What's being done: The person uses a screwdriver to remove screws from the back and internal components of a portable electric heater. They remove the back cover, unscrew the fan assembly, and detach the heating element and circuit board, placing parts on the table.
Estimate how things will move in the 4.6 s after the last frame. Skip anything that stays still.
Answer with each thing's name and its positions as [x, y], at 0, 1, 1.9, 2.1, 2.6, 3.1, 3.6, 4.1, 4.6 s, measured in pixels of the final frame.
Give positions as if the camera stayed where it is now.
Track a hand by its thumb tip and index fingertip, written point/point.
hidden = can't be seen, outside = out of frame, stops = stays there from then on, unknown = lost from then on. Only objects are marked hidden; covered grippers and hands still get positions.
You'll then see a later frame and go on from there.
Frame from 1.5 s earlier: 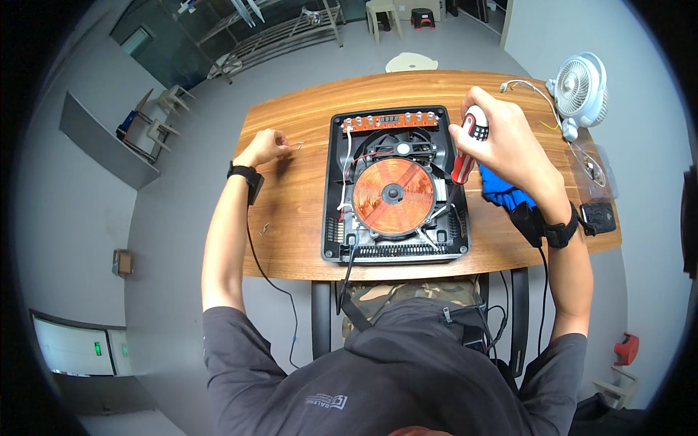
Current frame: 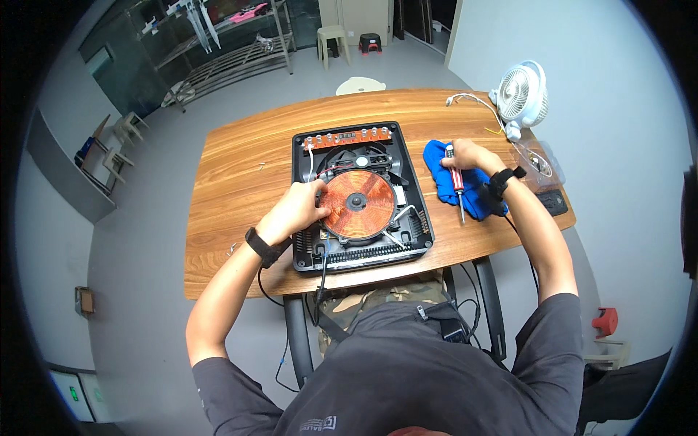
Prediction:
red and white flag-pattern screwdriver: [456, 179] [464, 167] stops
round copper heating coil: [357, 203] [356, 204] [346, 169] stops
left hand: [328, 211]/[324, 192] [324, 210]/[321, 187] [317, 171]/[314, 153] [318, 173]/[314, 156] [311, 212]/[310, 206] [320, 215]/[318, 211] [319, 217]/[318, 212] [320, 217]/[319, 211] [326, 213]/[323, 207]
right hand: [441, 162]/[457, 160] [392, 236]/[365, 179] [378, 201]/[361, 149] [378, 203]/[361, 151] [391, 186]/[383, 168] [354, 230]/[340, 218] [354, 234]/[338, 225] stops

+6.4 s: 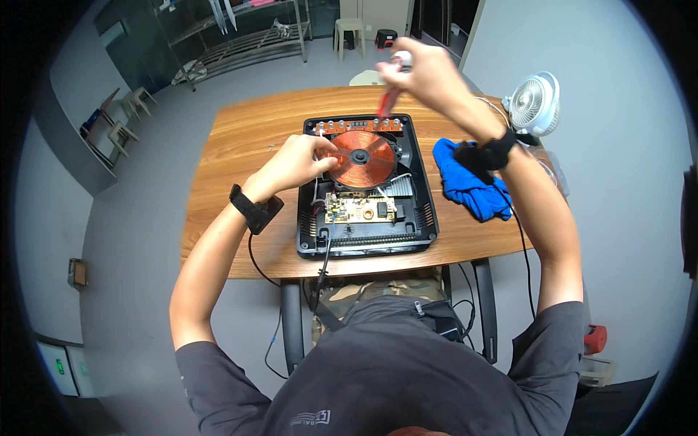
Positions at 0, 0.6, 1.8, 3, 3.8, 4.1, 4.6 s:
red and white flag-pattern screwdriver: [392, 93] [321, 150] [320, 152] [319, 155] [322, 158] [317, 157] [315, 159]
left hand: [334, 162]/[334, 153] [328, 178]/[322, 171] [328, 180]/[325, 172] [331, 180]/[328, 171] [335, 181]/[328, 169] [328, 175]/[326, 166] [331, 175]/[328, 165]
right hand: [380, 69]/[399, 66] [309, 149]/[324, 128] [310, 152]/[323, 131] [310, 152]/[319, 131] [307, 150]/[330, 136] [308, 149]/[325, 139] [296, 149]/[332, 138]

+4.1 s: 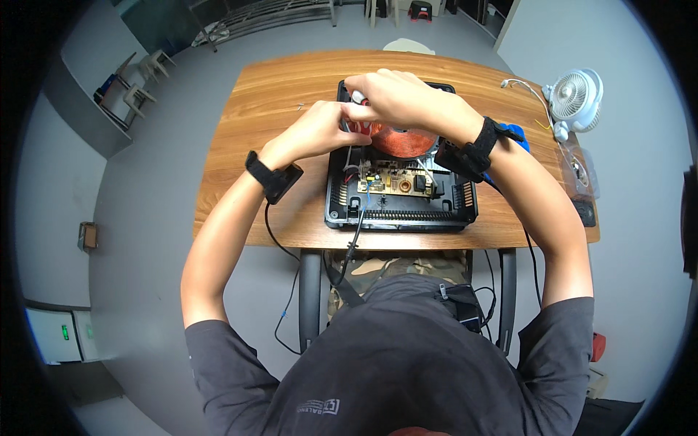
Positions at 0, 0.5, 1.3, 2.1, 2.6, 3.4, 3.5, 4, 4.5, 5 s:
red and white flag-pattern screwdriver: [359, 118] [356, 121] hidden hidden [352, 126] [356, 123] [352, 117] [349, 109] [354, 118] [344, 108]
right hand: [345, 109]/[363, 100] [332, 108]/[371, 100] [332, 113]/[340, 102] [336, 113]/[350, 95] [348, 123]/[347, 100] [344, 113]/[367, 98] [345, 118]/[361, 95] [347, 115]/[358, 96] [345, 109]/[354, 90] [338, 114]/[357, 96]

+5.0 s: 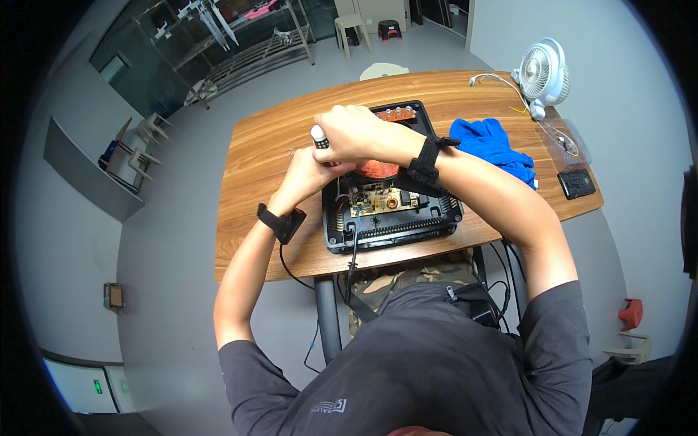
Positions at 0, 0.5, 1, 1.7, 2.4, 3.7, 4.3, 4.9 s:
red and white flag-pattern screwdriver: [324, 147] [324, 141] [318, 130] [329, 144] [331, 157] [339, 176] [337, 173] [330, 180]
left hand: [351, 168]/[340, 163] [333, 186]/[329, 176] [303, 188]/[300, 188] [288, 213]/[280, 213] [322, 182]/[323, 171] [347, 202]/[348, 196] stops
right hand: [318, 154]/[332, 134] [312, 130]/[326, 115] [303, 124]/[319, 107] [313, 139]/[331, 120] [314, 156]/[331, 136] [326, 183]/[339, 163] unknown

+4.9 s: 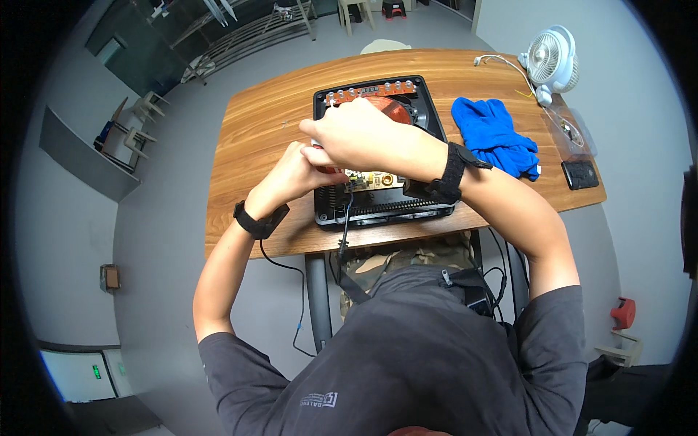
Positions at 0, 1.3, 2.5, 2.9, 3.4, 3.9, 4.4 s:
red and white flag-pattern screwdriver: [321, 154] hidden [314, 139] [318, 142] [318, 137] [328, 141] [329, 126]
left hand: [340, 179]/[339, 167] [331, 175]/[329, 164] [335, 168]/[331, 158] [337, 167]/[328, 158] [339, 164]/[328, 154] [331, 181]/[328, 166] [328, 179]/[325, 174]
right hand: [306, 155]/[323, 137] [306, 153]/[316, 135] [305, 155]/[314, 129] [315, 153]/[320, 127] [312, 150]/[321, 122] [306, 133]/[323, 109] [303, 108]/[325, 88]

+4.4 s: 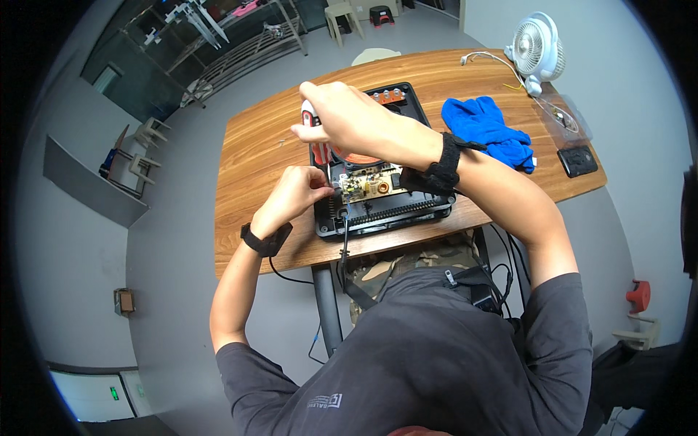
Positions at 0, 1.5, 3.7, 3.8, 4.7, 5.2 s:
red and white flag-pattern screwdriver: [317, 144] [478, 130] [472, 121] stops
round copper heating coil: [363, 153] [363, 153] [364, 134] [364, 134] [373, 137] [373, 136]
left hand: [327, 193]/[324, 187] [278, 194]/[275, 187] [346, 166]/[333, 143] [346, 165]/[332, 143] [327, 185]/[324, 181] [332, 184]/[329, 182]
right hand: [293, 128]/[312, 107] [457, 118]/[474, 121] [374, 135]/[384, 112] [374, 134]/[383, 110] [383, 139]/[376, 125] [362, 194]/[353, 191]

